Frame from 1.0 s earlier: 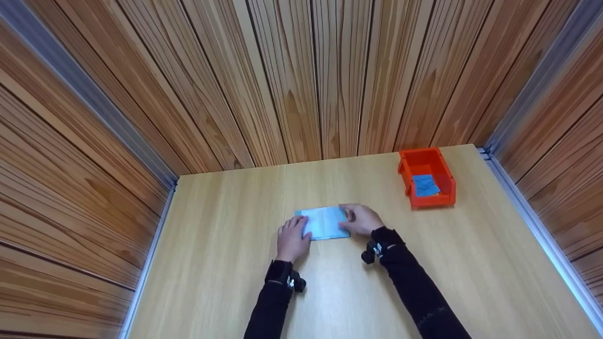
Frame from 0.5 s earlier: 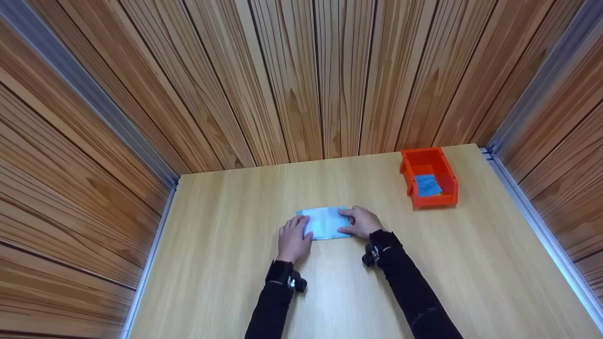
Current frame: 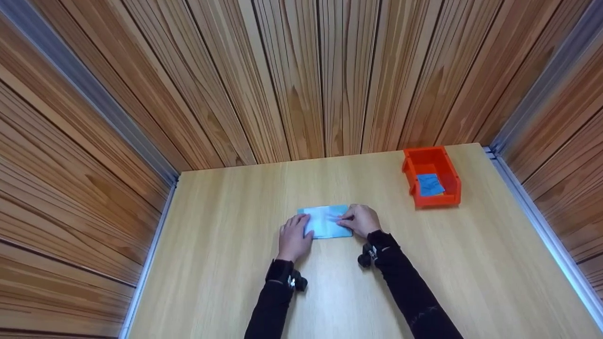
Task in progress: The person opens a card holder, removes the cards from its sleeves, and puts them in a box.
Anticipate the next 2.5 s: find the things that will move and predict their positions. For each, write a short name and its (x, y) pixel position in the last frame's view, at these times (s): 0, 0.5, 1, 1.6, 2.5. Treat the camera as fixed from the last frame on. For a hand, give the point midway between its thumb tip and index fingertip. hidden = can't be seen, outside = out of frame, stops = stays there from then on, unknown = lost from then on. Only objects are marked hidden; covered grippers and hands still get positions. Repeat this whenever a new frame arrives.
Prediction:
right hand: (342, 222) (340, 222) (340, 221) (328, 205) (328, 217)

